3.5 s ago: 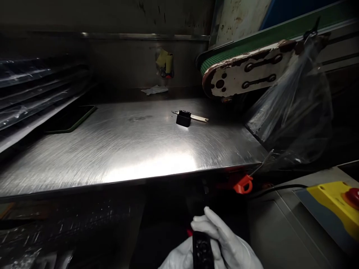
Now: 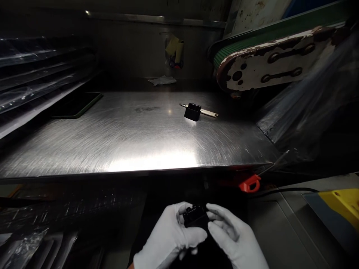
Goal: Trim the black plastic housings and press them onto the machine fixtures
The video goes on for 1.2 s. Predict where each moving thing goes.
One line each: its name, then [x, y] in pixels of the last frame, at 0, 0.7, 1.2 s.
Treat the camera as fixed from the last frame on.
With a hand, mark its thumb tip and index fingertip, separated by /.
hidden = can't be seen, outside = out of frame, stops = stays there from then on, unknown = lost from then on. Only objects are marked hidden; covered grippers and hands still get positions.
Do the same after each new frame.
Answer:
black plastic housing: [196, 218] [201, 221] [203, 223]
left hand: [205, 236]/[207, 226] [208, 235]/[212, 260] [214, 235]/[220, 252]
right hand: [206, 222]/[205, 210] [211, 224]/[196, 231] [208, 232]/[196, 219]

